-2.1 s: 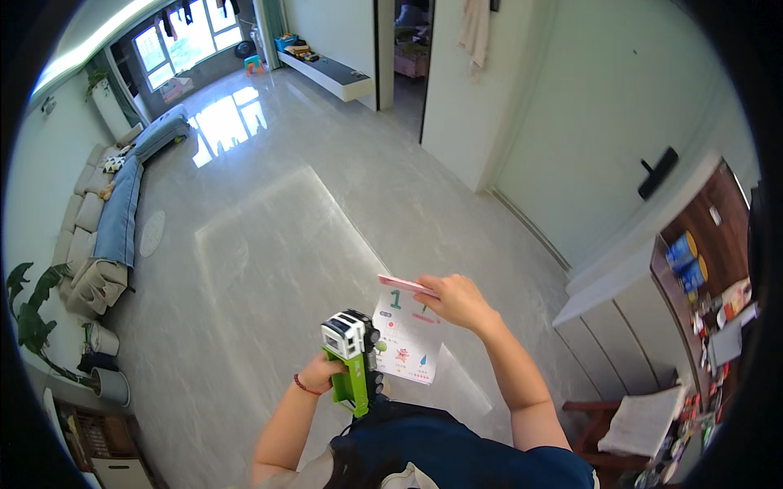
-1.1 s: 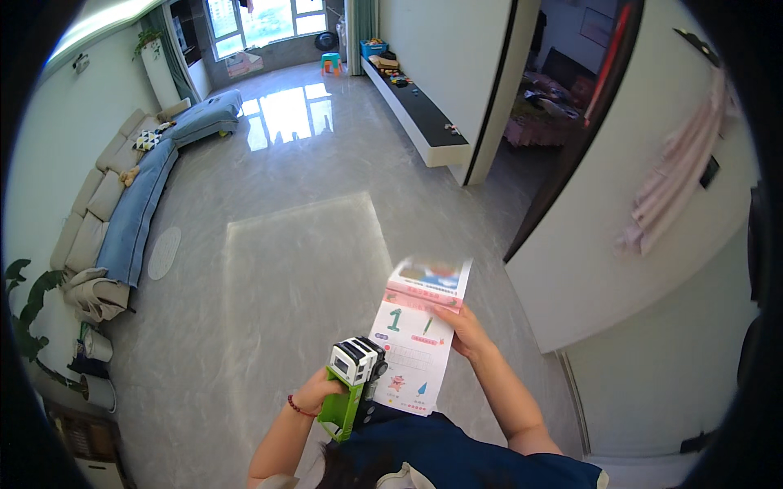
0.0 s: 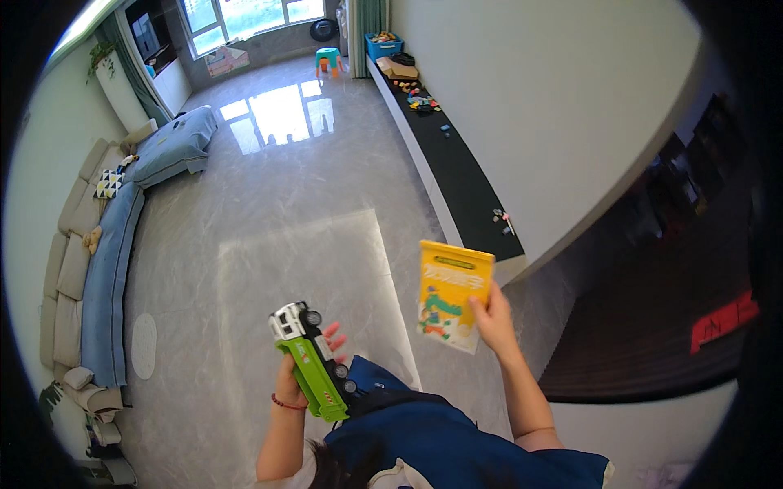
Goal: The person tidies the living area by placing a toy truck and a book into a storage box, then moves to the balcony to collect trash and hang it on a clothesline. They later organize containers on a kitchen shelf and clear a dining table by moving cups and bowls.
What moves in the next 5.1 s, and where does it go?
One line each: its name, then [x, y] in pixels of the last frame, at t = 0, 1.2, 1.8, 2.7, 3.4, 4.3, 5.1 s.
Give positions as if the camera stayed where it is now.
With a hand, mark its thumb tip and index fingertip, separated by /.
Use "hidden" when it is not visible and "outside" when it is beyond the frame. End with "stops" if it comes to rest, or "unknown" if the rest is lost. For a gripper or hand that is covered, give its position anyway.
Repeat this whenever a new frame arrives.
green and white toy truck: [312, 362] [359, 53] [380, 39] [406, 73] [421, 102] [408, 81] [408, 81]
yellow children's workbook: [453, 296] [369, 61] [370, 42] [402, 70] stops
left hand: [297, 348]/[322, 322] [362, 83]/[357, 83] [356, 45]/[356, 43] [326, 45]/[322, 46] [329, 51]/[326, 52] [317, 77]/[309, 80] [292, 76]/[292, 79]
right hand: [470, 299]/[473, 283] [368, 80]/[372, 80] [387, 60]/[384, 60] [409, 87]/[410, 90] [425, 114]/[427, 119] [393, 92]/[392, 93] [362, 93]/[362, 95]

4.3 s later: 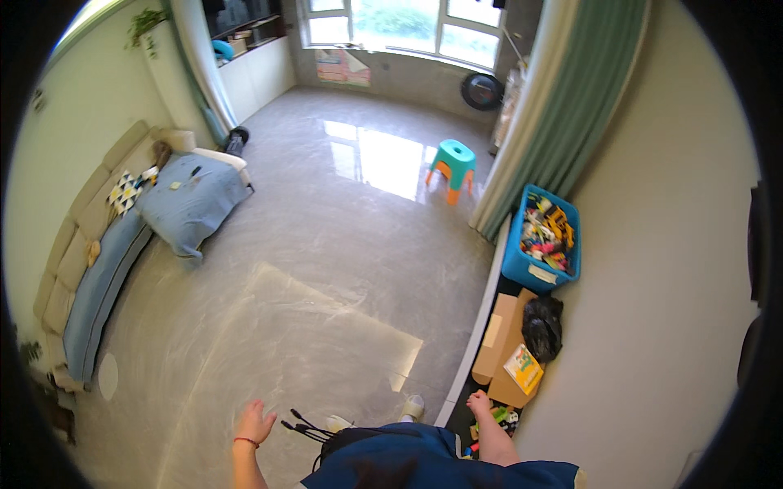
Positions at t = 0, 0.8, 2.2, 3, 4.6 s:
left hand: [275, 416]/[263, 402] [208, 412]/[211, 412] [266, 330]/[270, 333] [277, 155]/[277, 158] [300, 92]/[300, 94]
right hand: [471, 397]/[471, 396] [411, 386]/[411, 384] [335, 177]/[335, 178] [394, 219]/[391, 221] [360, 62]/[361, 63]

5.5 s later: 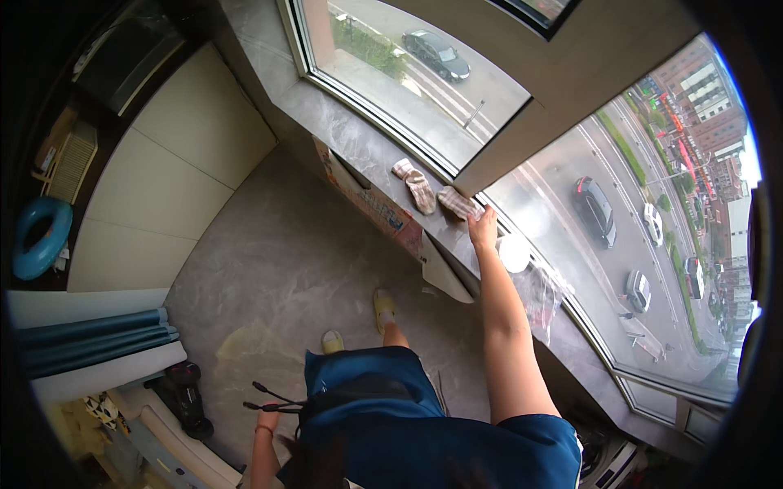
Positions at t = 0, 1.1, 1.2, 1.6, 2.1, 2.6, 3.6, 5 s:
pair of pink and white plaid socks: [458, 203] [411, 183] [412, 182] [432, 176] [445, 202] [306, 305] [191, 266] [212, 188]
white plastic tub: [513, 253] [513, 253] [513, 253] [513, 253] [513, 253] [513, 253] [397, 185] [293, 86]
left hand: [277, 406]/[276, 409] [294, 406]/[292, 402] [292, 406]/[290, 401] [285, 390]/[283, 386] [197, 335]/[192, 326] [300, 287]/[306, 267] [172, 252]/[177, 240] [209, 169]/[216, 167]
right hand: [469, 215]/[487, 206] [419, 194]/[430, 191] [421, 192]/[428, 190] [436, 175]/[444, 175] [453, 191]/[445, 190] [436, 252]/[465, 226] [397, 191]/[429, 165] [440, 209]/[463, 204]

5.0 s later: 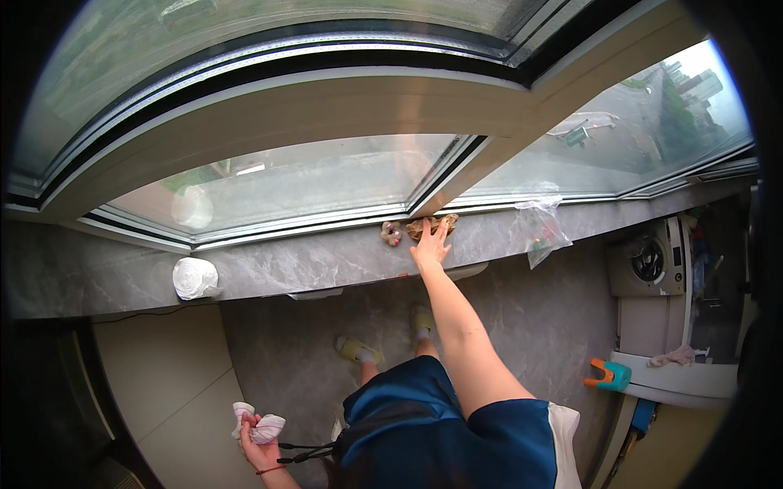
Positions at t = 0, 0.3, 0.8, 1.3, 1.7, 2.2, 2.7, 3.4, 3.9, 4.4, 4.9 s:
pair of pink and white plaid socks: [257, 424] [263, 439] [265, 433] [261, 430] [246, 402] [409, 352] [570, 325] [624, 398] hidden hidden hidden
rough brown decorative rock: [431, 226] [440, 230] [304, 253] [283, 247] [287, 253] [287, 253] hidden hidden hidden hidden hidden
small pinkish ornament: [390, 232] [390, 232] [279, 265] [260, 272] [260, 272] [260, 272] hidden hidden hidden hidden hidden
clear plastic bag: [542, 226] [542, 226] [542, 226] [542, 226] [542, 226] [547, 232] [618, 388] [614, 421] [621, 378] [643, 354] [654, 328]
left hand: [244, 423]/[243, 414] [249, 439]/[247, 430] [251, 434]/[251, 425] [246, 427]/[247, 417] [234, 402]/[230, 385] [405, 344]/[396, 325] [577, 327]/[577, 314] [617, 412]/[619, 410] [624, 374]/[623, 374] [644, 351]/[644, 350] [655, 330]/[654, 328]
right hand: [417, 243]/[429, 220] [440, 233]/[443, 221] [302, 266]/[310, 243] [295, 264]/[303, 241] [517, 251]/[532, 241] [547, 238]/[547, 236] [611, 399]/[609, 392] [591, 471]/[599, 467] [583, 485]/[584, 483] [542, 476]/[539, 478] [581, 442]/[578, 445]

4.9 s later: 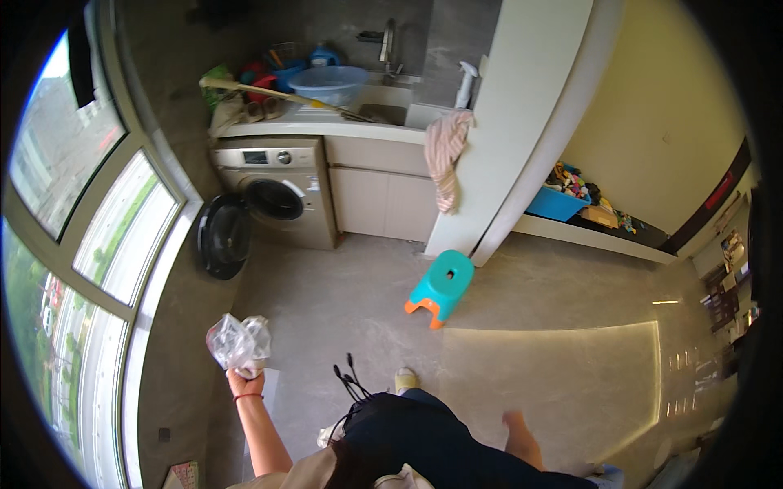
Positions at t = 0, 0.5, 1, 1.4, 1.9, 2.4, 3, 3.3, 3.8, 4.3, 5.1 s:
clear plastic bag: [239, 344] [242, 319] [242, 294] [251, 278] [261, 279] [259, 282] [260, 275] [260, 269] [261, 275] [261, 278] [262, 271]
left hand: [231, 354]/[238, 344] [234, 336]/[239, 327] [234, 316]/[239, 310] [244, 300]/[248, 293] [255, 300]/[256, 289] [253, 301]/[254, 290] [254, 295]/[255, 285] [254, 289]/[256, 278] [256, 296]/[256, 287] [256, 298]/[258, 289] [257, 292]/[258, 282]
right hand: [501, 400]/[503, 405] [448, 156]/[464, 140] [478, 96]/[487, 79] [476, 98]/[485, 89] [481, 98]/[484, 87] [486, 97]/[488, 82] [484, 97]/[491, 84] stops

